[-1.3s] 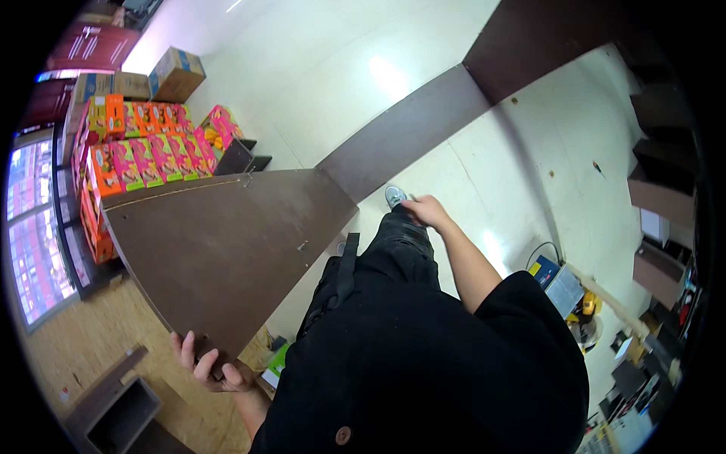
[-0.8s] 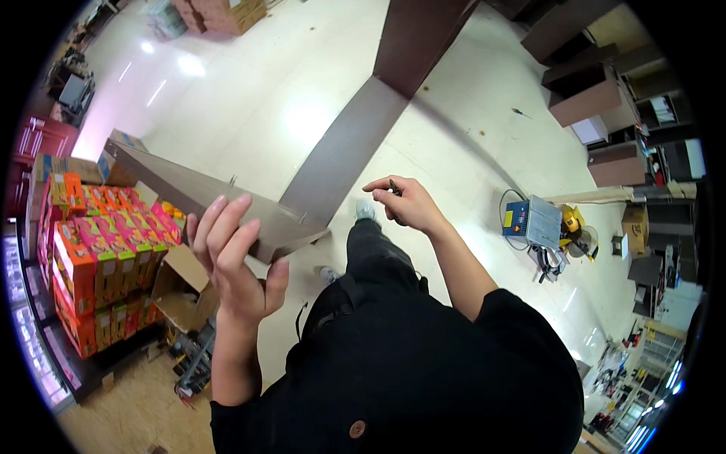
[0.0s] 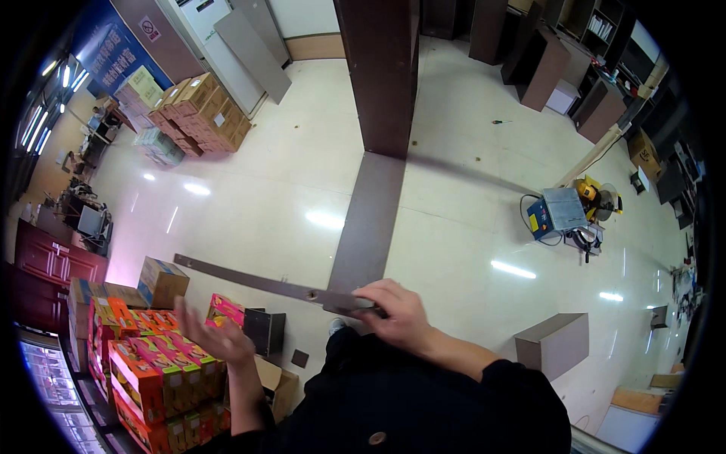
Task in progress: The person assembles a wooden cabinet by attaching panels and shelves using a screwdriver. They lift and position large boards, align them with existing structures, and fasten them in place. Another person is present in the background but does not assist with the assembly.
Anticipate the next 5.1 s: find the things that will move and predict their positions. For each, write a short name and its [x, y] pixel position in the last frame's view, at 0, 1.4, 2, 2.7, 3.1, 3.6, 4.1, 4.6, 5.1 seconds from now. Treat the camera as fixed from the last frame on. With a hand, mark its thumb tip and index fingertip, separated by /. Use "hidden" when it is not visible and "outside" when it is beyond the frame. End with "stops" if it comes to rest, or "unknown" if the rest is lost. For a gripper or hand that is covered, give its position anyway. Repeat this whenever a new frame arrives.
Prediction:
large dark brown wooden panel: [278, 289] [277, 311] [245, 304] [233, 327] [240, 330] [240, 317] [282, 348] [306, 337] [301, 346]
black-handled screwdriver: hidden [377, 340] [356, 355] [336, 380] [328, 380] hidden hidden hidden hidden
left hand: [229, 320]/[199, 305] [193, 286]/[220, 268] [150, 270]/[177, 243] [143, 296]/[163, 265] [150, 300]/[183, 284] [136, 284]/[158, 267] [149, 302]/[161, 283] [180, 320]/[189, 308] [197, 369]/[206, 338]
right hand: [358, 311]/[361, 293] [386, 320]/[383, 322] [369, 332]/[370, 329] [347, 364]/[352, 359] [339, 365]/[342, 362] [283, 346]/[295, 346] [345, 366]/[343, 354] [398, 360]/[398, 362] [463, 408]/[461, 415]

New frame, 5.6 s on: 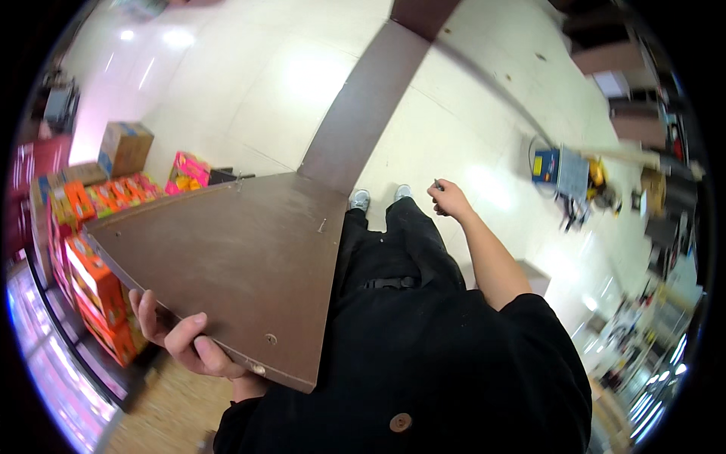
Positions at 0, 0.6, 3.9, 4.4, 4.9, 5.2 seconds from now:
large dark brown wooden panel: [238, 261] [249, 265] hidden hidden [310, 234] [311, 216]
black-handled screwdriver: [438, 185] [370, 144] [304, 171] [303, 172] [321, 175] [340, 188]
left hand: [197, 340]/[199, 318] [327, 303]/[310, 309] unknown
right hand: [430, 191]/[433, 194] [376, 152]/[372, 143] [303, 168]/[303, 165] [300, 164]/[305, 164] [318, 168]/[323, 170] [336, 180]/[341, 181]

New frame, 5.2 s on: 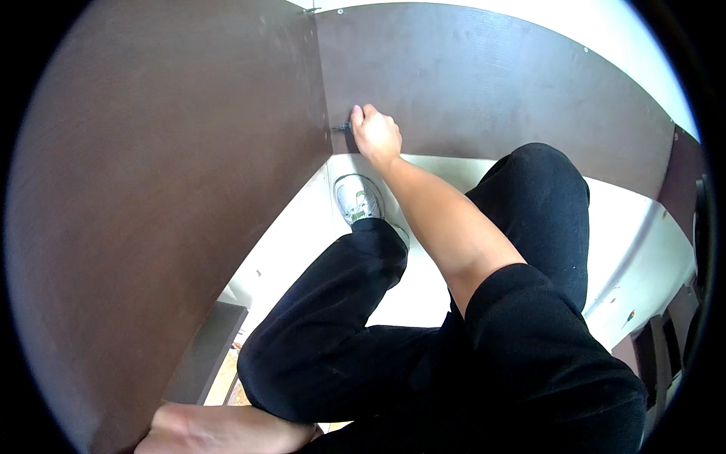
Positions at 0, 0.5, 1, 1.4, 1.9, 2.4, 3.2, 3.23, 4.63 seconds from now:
large dark brown wooden panel: [153, 187] [155, 195] [158, 198] [163, 197] [158, 199] [56, 219] hidden hidden hidden
black-handled screwdriver: [346, 128] [341, 136] [341, 139] [343, 133] [338, 138] [388, 139] [621, 451] outside outside
right hand: [359, 109]/[365, 120] [352, 119]/[359, 124] [350, 125]/[361, 135] [351, 122]/[364, 123] [347, 125]/[357, 131] [400, 117]/[408, 131] unknown

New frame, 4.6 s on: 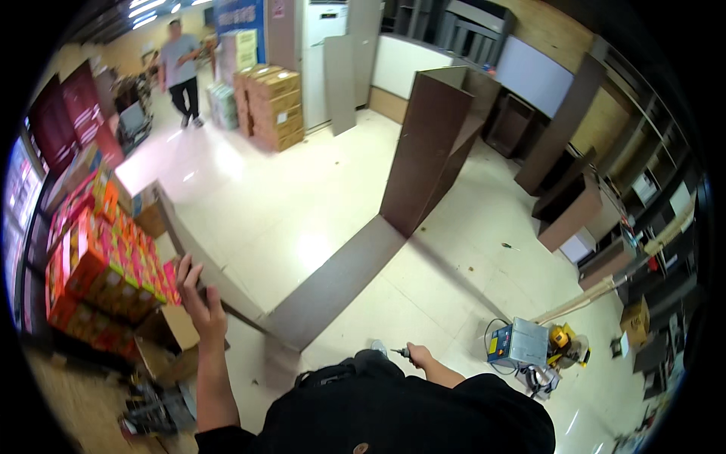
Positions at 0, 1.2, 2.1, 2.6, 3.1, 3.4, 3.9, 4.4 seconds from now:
large dark brown wooden panel: [216, 284] [195, 254] [203, 274] [212, 282] [221, 287] stops
black-handled screwdriver: [404, 352] [407, 363] [413, 368] [427, 372] [439, 404] [445, 422] [421, 420] [445, 422]
left hand: [211, 283]/[200, 266] [220, 282]/[208, 270] [220, 289]/[204, 280] [207, 278]/[198, 268] [207, 290]/[189, 263] [213, 296]/[188, 265] [294, 401]/[291, 398] [287, 427]/[283, 425]
right hand: [408, 342]/[409, 358] [413, 353]/[411, 364] [419, 357]/[417, 371] [433, 362]/[432, 375] [442, 394]/[440, 406] [448, 412]/[445, 423] stops

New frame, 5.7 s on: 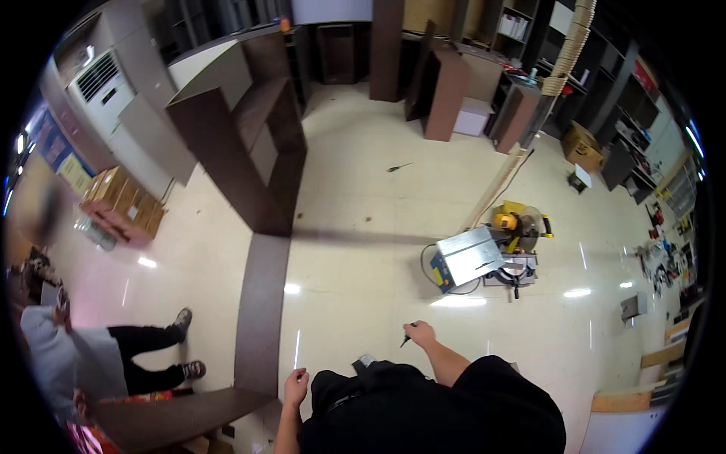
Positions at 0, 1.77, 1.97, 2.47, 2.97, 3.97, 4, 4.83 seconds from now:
black-handled screwdriver: [407, 336] [395, 124] [401, 111] [414, 85] hidden hidden hidden hidden
left hand: [306, 376]/[303, 372] [316, 158]/[314, 162] [320, 95]/[319, 98] [330, 122]/[329, 123] [340, 81]/[337, 85] [345, 108]/[344, 113] [344, 107]/[344, 112] [349, 100]/[346, 105]
right hand: [407, 326]/[416, 330] [399, 120]/[399, 121] [421, 123]/[421, 125] [412, 80]/[413, 80] [438, 31]/[444, 32] [391, 22]/[392, 22] [388, 21]/[388, 21] [415, 20]/[418, 18]

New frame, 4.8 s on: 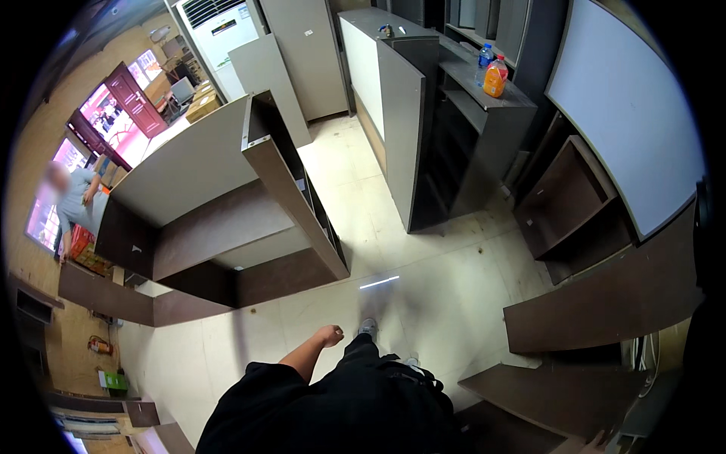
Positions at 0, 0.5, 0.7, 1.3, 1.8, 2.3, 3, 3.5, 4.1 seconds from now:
black-handled screwdriver: hidden hidden hidden hidden hidden [379, 145] [331, 95] [310, 75] hidden
thin gray rectangular panel: [269, 79] [269, 79] [269, 79] [269, 79] [269, 79] [269, 79] [269, 79] [269, 79] [257, 64]
left hand: [342, 336]/[340, 333] [338, 341]/[336, 340] [329, 342]/[329, 340] [355, 317]/[355, 313] [373, 259]/[372, 259] [364, 96]/[364, 98] [320, 197]/[320, 203] [261, 105]/[259, 108] [317, 121]/[320, 128]
right hand: [609, 424]/[620, 422] outside outside outside [425, 255]/[428, 255] [363, 141]/[363, 145] [327, 103]/[327, 105] [299, 74]/[303, 72] [294, 79]/[297, 83]

